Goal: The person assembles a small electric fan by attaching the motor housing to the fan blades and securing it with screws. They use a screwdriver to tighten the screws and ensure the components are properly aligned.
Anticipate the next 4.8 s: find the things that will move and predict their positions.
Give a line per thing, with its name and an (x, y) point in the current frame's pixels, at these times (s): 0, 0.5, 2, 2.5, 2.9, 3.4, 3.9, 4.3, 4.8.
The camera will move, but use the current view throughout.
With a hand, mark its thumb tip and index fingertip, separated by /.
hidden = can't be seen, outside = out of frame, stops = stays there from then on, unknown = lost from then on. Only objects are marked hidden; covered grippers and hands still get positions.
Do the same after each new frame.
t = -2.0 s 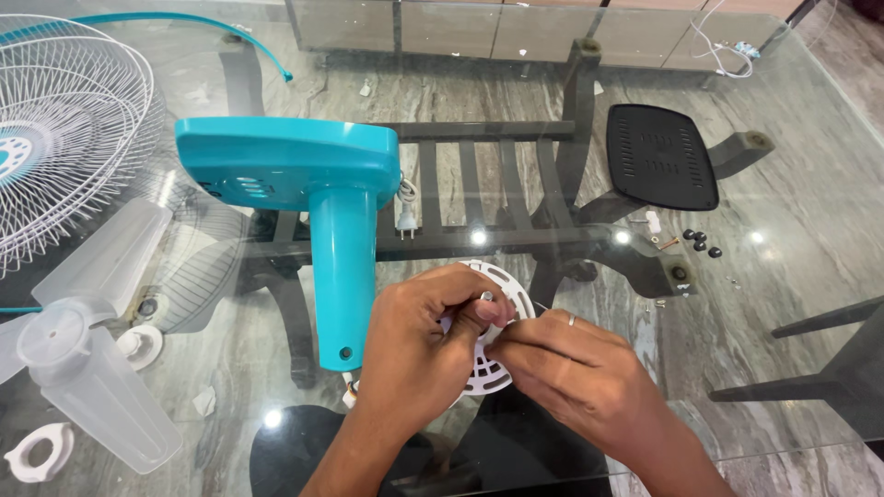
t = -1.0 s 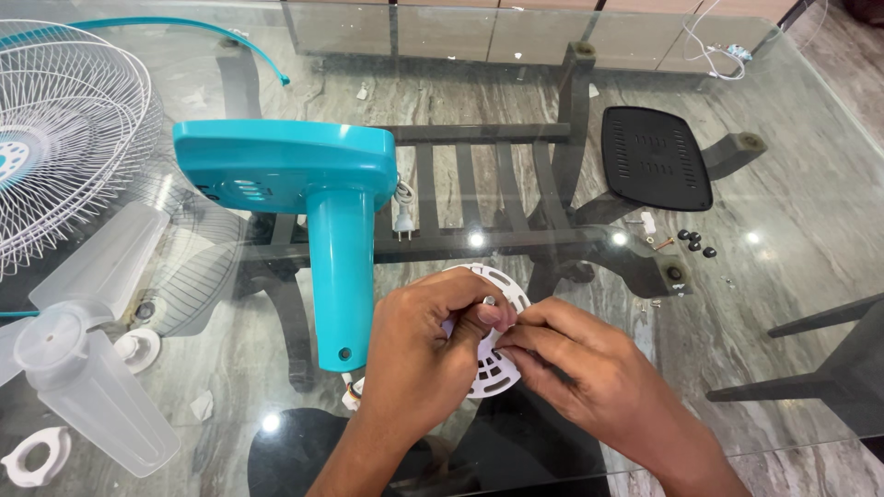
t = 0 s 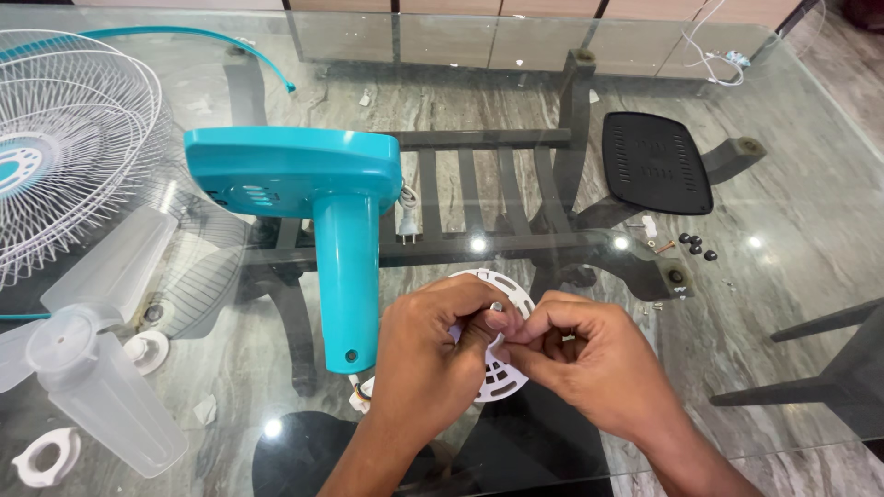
yellow screwdriver: hidden (584, 336) (569, 337) (561, 337) (542, 352) (538, 342) (525, 358) (541, 350) (547, 363)
white round motor housing: (482, 334) (482, 338) (488, 336) (488, 337) (489, 339) (488, 342) (489, 340) (491, 343) (496, 346)
left hand: (503, 310)/(506, 320) (504, 304)/(505, 320) (495, 308)/(501, 310) (496, 316)/(502, 310) (489, 322)/(506, 308) (504, 323)/(510, 315) (496, 318)/(507, 311) (505, 318)/(511, 313) (499, 329)/(517, 320)
right hand: (504, 351)/(515, 351) (625, 322)/(627, 308) (568, 352)/(567, 305) (546, 358)/(555, 295) (552, 352)/(538, 308) (516, 369)/(542, 307) (536, 365)/(535, 334) (536, 368)/(546, 307) (542, 369)/(551, 327)

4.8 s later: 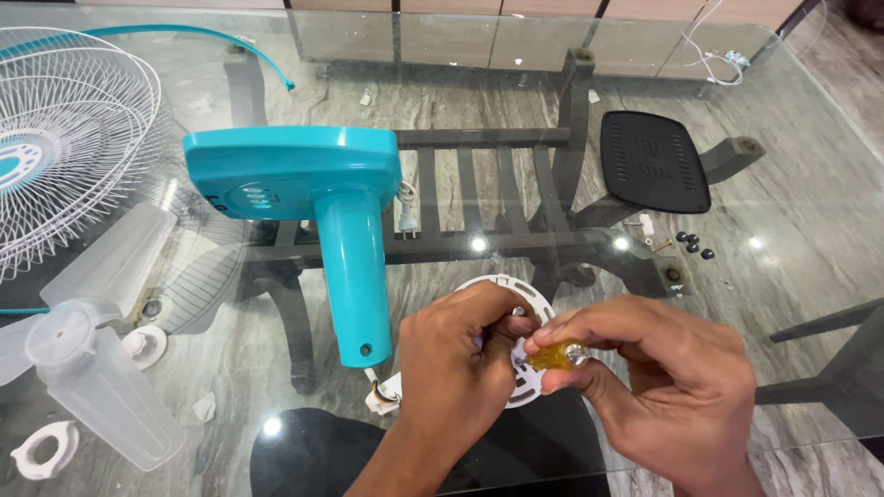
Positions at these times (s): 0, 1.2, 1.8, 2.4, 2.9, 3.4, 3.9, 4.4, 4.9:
yellow screwdriver: (554, 356) (570, 342) (572, 355) (561, 351) (568, 337) (569, 346) (564, 340) (564, 353) (562, 355)
right hand: (548, 363)/(558, 322) (534, 355)/(573, 305) (545, 359)/(584, 313) (545, 358)/(568, 312) (543, 346)/(578, 278) (566, 346)/(574, 303) (567, 357)/(564, 303) (528, 367)/(557, 316) (568, 359)/(565, 317)

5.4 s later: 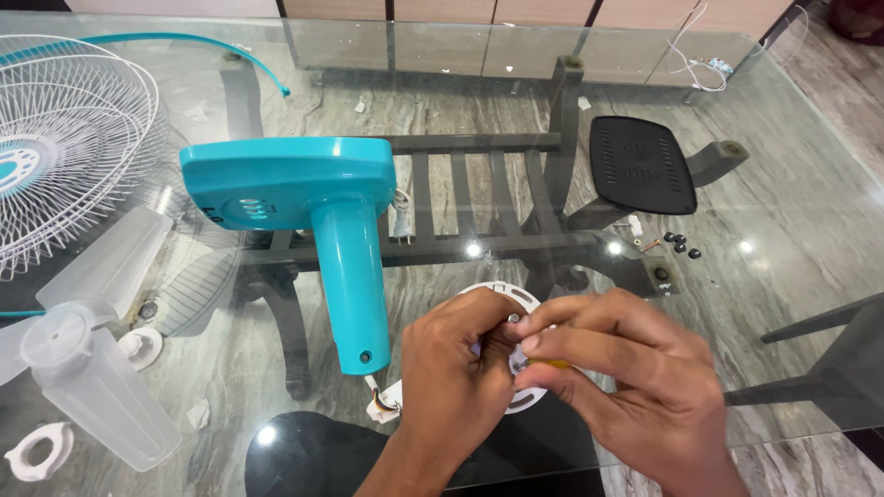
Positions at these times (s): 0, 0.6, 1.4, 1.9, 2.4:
yellow screwdriver: (552, 363) (565, 348) (568, 354) (569, 363) (711, 302)
right hand: (528, 376)/(541, 330) (545, 363)/(569, 308) (545, 367)/(575, 320) (576, 359)/(574, 326) (737, 299)/(741, 272)

